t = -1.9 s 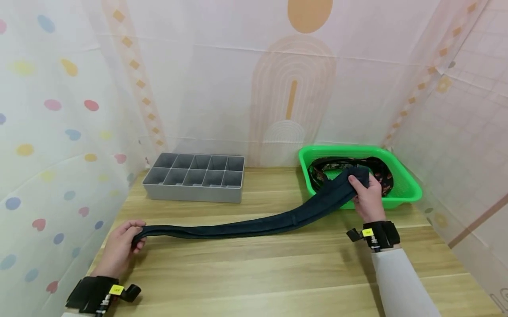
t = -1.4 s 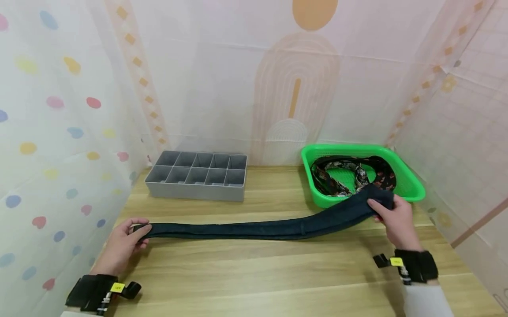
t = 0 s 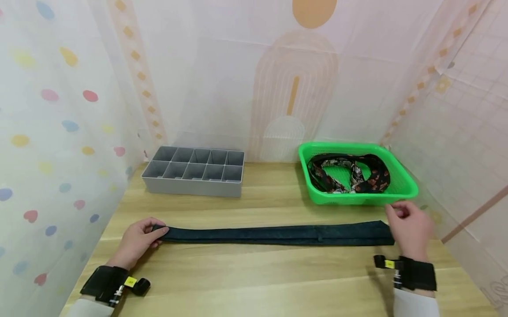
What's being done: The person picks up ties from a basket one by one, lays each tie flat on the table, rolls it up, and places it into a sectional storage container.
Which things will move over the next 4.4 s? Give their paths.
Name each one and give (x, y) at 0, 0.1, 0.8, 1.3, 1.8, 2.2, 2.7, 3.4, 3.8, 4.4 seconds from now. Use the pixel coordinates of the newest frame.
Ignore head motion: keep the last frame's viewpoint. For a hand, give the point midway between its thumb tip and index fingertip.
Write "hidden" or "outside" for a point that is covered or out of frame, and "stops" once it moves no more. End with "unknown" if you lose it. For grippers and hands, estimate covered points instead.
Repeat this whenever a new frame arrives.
dark teal necktie: (282, 235) (281, 235) (279, 237) (282, 237) (292, 236) (293, 236) (294, 236) (296, 236) (301, 236) (309, 238)
left hand: (159, 227) (159, 226) (159, 228) (161, 221) (175, 234) (179, 238) (173, 231) (188, 224) (198, 226) (206, 235)
right hand: (369, 206) (344, 200) (188, 233) (188, 235) (194, 223) (199, 230) (201, 232) (203, 230) (207, 227) (219, 231)

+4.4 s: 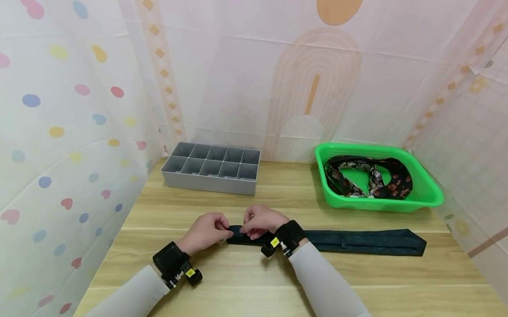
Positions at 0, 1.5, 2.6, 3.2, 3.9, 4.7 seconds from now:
dark teal necktie: (323, 241) (330, 240) stops
left hand: (219, 231) (236, 226) (241, 231) (239, 231) (245, 230) (244, 228)
right hand: (232, 228) (240, 229) (246, 225) (247, 233) (249, 229) (250, 227)

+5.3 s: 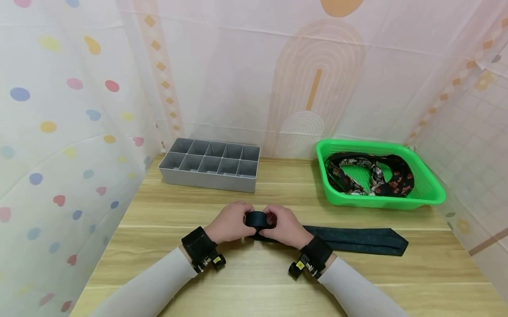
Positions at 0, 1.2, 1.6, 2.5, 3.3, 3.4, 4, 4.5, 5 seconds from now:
dark teal necktie: (333, 239) (336, 236) (348, 235) (343, 232) (349, 230) (347, 230) (345, 229) (349, 230) (351, 231)
left hand: (244, 223) (232, 212) (226, 210) (229, 216) (228, 209) (227, 210) (226, 210) (237, 211) (241, 217)
right hand: (248, 224) (255, 223) (270, 221) (259, 220) (262, 214) (256, 211) (241, 217) (241, 216) (249, 208)

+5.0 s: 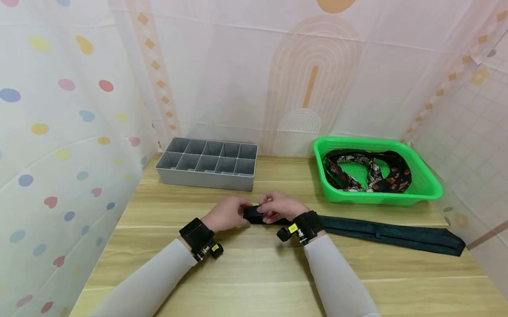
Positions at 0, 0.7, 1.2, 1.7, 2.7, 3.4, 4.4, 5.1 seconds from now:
left hand: (239, 216) (238, 217) (239, 217) (239, 212) (249, 220) (246, 221) (253, 225) (252, 227)
right hand: (247, 207) (251, 211) (251, 212) (248, 215) (259, 218) (257, 221) (260, 220) (262, 222)

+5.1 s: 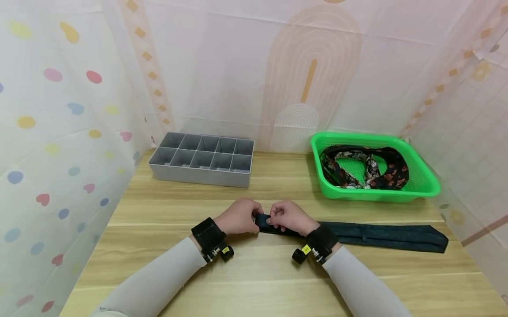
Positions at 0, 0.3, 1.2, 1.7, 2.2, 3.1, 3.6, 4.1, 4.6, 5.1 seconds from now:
dark teal necktie: (350, 233) (349, 233) (347, 233) (346, 234) (347, 235) (343, 233) (343, 233) (341, 233) stops

